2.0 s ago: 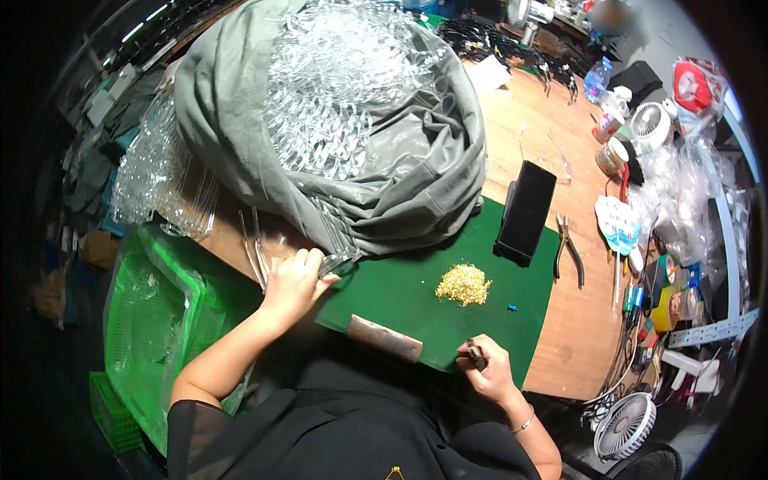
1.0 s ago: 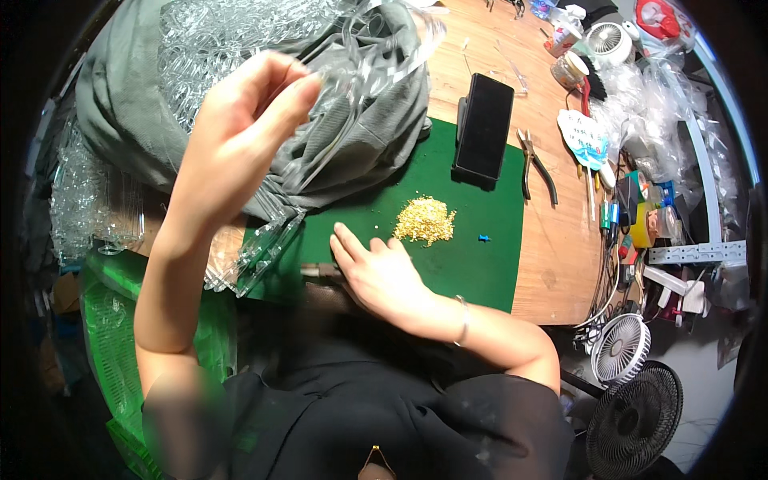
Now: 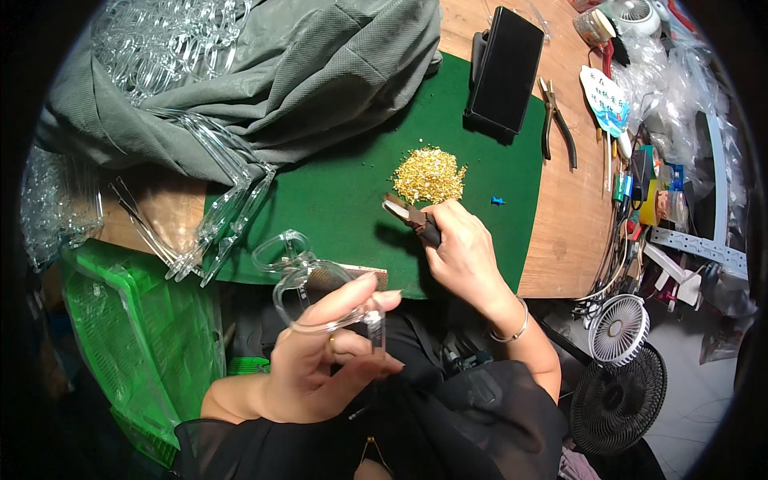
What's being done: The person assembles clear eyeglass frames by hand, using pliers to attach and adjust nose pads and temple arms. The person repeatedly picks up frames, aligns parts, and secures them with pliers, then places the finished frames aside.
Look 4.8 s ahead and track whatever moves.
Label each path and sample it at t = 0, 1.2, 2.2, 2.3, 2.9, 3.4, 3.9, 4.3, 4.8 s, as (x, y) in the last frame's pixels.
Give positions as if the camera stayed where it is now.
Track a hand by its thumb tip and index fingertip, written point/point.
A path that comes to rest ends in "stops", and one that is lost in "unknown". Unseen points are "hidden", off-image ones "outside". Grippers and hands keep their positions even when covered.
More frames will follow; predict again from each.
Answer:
clear eyeglass frame: (310, 282) (366, 297) (371, 300) (370, 301) stops
dark flat-jaw pliers: (414, 218) (508, 389) (510, 380) (509, 379) (509, 382) (494, 389) (502, 396) (491, 394) (502, 398)
left hand: (384, 365)/(364, 277) (423, 393)/(427, 292) (422, 397)/(431, 296) (421, 397)/(430, 296) stops
right hand: (429, 237)/(429, 220) (423, 365)/(437, 347) (428, 366)/(442, 350) (426, 366)/(441, 350) (418, 372)/(435, 355) (418, 365)/(433, 351) stops

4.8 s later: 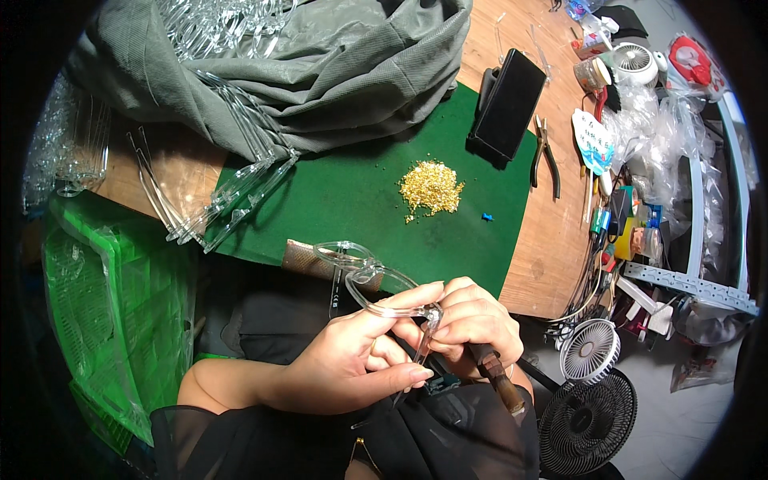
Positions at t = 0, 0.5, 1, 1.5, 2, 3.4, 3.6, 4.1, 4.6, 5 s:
clear eyeglass frame: (374, 278) (378, 279) (379, 280) (378, 281) (376, 280) (363, 286) (364, 289) (369, 296) (365, 293) (372, 297)
dark flat-jaw pliers: (497, 376) (496, 373) (488, 379) (492, 377) (490, 376) (492, 318) (490, 338) (494, 307) (470, 323) (439, 362)
right hand: (417, 344)/(436, 331) (421, 353)/(436, 333) (418, 347)/(435, 332) (420, 349)/(435, 331) (423, 349)/(435, 329) (424, 339)/(437, 321) (421, 338)/(434, 326) (432, 338)/(440, 324) (440, 345)/(434, 332) (427, 385)/(423, 378)

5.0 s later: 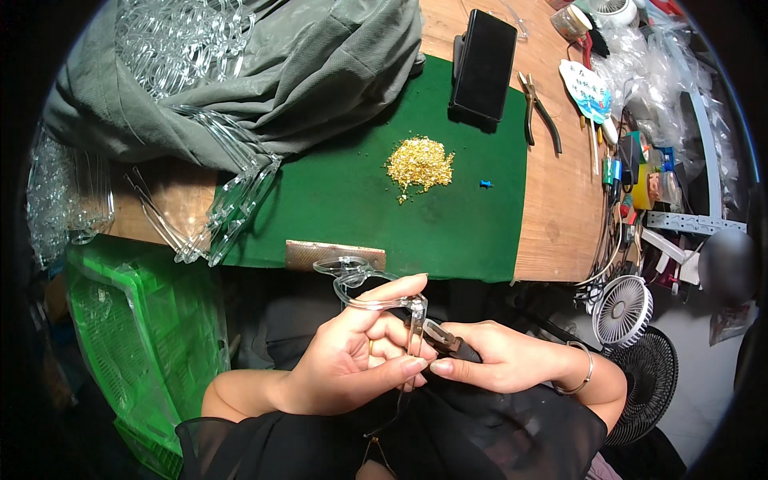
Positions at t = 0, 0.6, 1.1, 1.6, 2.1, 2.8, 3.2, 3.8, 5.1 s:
clear eyeglass frame: (364, 283) (366, 279) (376, 265) (402, 249) (410, 251) (379, 236) (297, 233) (301, 247) (370, 274)
dark flat-jaw pliers: (448, 342) (451, 336) (446, 341) (443, 354) (447, 363) (452, 318) (458, 270) (424, 203) (496, 355)
left hand: (413, 363)/(409, 274) (425, 360)/(419, 273) (413, 363)/(428, 296) (425, 365)/(455, 316) (434, 375)/(455, 333) (434, 364)/(431, 282) (358, 341)/(349, 286) (381, 334)/(356, 247) (425, 371)/(429, 281)
right hand: (435, 367)/(436, 361) (433, 362)/(439, 350) (450, 339)/(445, 310) (445, 331)/(450, 311) (448, 329)/(454, 321) (453, 315)/(447, 286) (445, 283)/(436, 256) (429, 216)/(429, 198) (429, 337)/(439, 316)

